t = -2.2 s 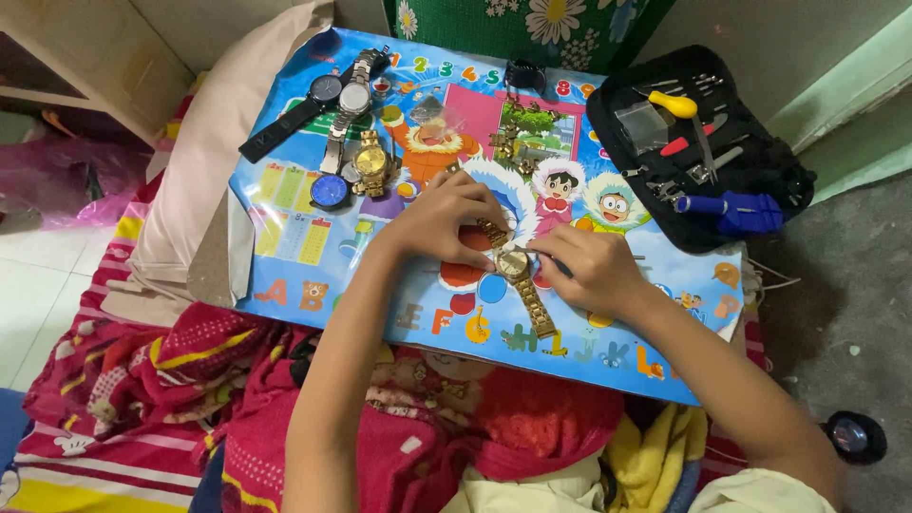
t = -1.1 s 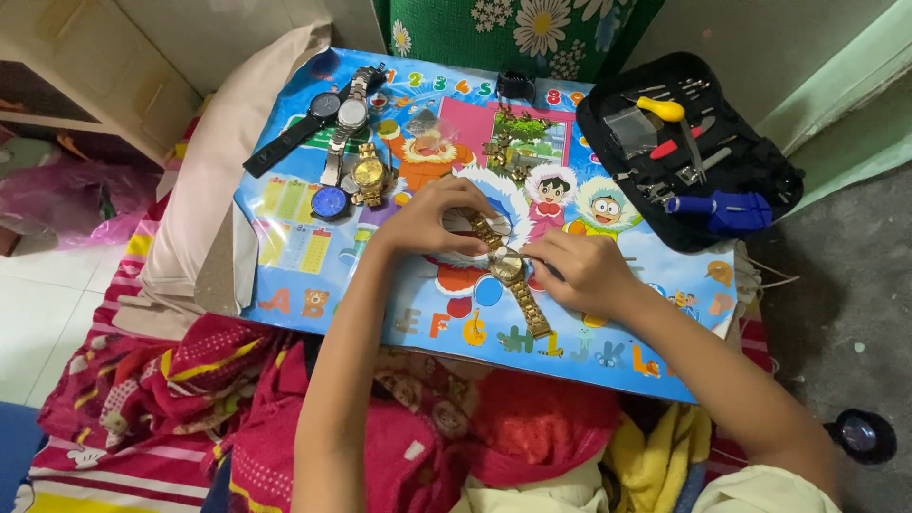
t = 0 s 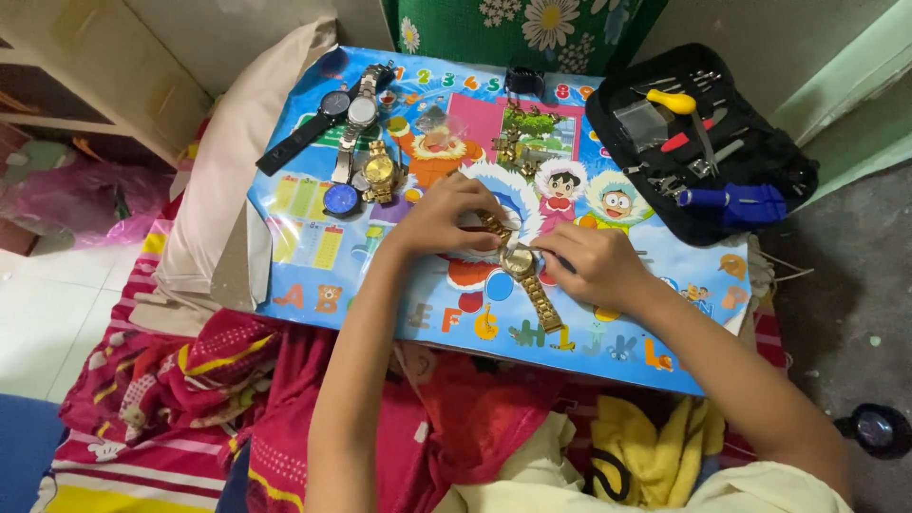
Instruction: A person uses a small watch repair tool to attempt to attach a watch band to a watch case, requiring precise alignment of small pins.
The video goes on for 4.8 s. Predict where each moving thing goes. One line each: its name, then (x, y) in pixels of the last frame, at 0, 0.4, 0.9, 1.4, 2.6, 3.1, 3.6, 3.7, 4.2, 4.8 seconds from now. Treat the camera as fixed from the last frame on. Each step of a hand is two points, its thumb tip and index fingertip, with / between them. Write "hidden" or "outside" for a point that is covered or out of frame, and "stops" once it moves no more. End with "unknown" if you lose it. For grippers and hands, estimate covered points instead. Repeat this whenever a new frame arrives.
left hand: (505, 243)/(507, 217) (507, 242)/(507, 221) (502, 268)/(511, 231) (502, 268)/(509, 230) (500, 266)/(507, 229) (504, 269)/(507, 230) (504, 270)/(507, 232) (505, 271)/(507, 233) (505, 270)/(506, 235) (508, 278)/(509, 245)

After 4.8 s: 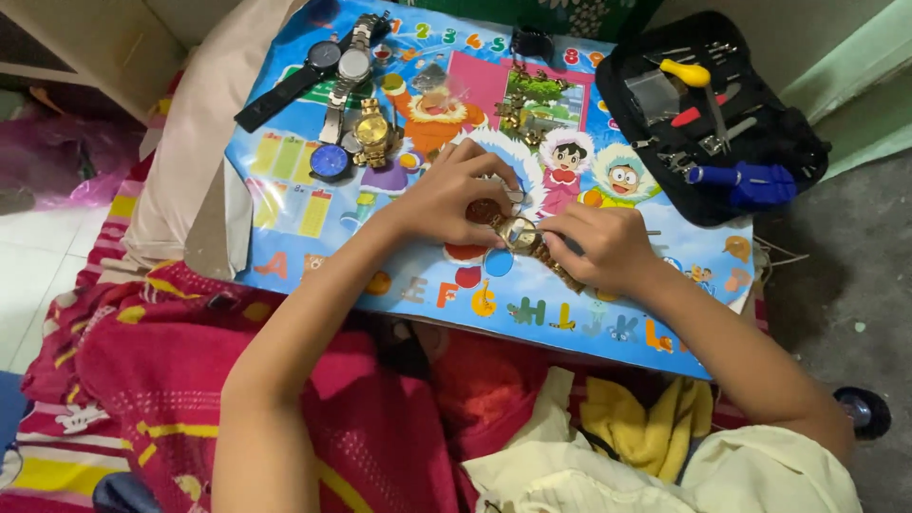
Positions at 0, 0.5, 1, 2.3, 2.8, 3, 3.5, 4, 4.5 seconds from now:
gold metal-band watch with pale dial: (519, 234) (515, 238) (520, 234) (522, 238) (505, 251) stops
thin metal watch repair tool: (544, 229) (546, 231) (547, 236) (548, 238) (546, 241) (545, 242) (535, 241) (533, 247) (535, 249)
left hand: (509, 249)/(511, 214) (505, 255)/(515, 218) (511, 254)/(513, 211) (513, 252)/(516, 219) (485, 259)/(491, 235) stops
right hand: (544, 232)/(542, 229) (546, 235)/(545, 230) (543, 239)/(542, 234) (544, 239)/(547, 233) (543, 243)/(544, 238) (542, 246)/(540, 236) (538, 243)/(531, 237) (534, 248)/(529, 243) (533, 251)/(529, 245)

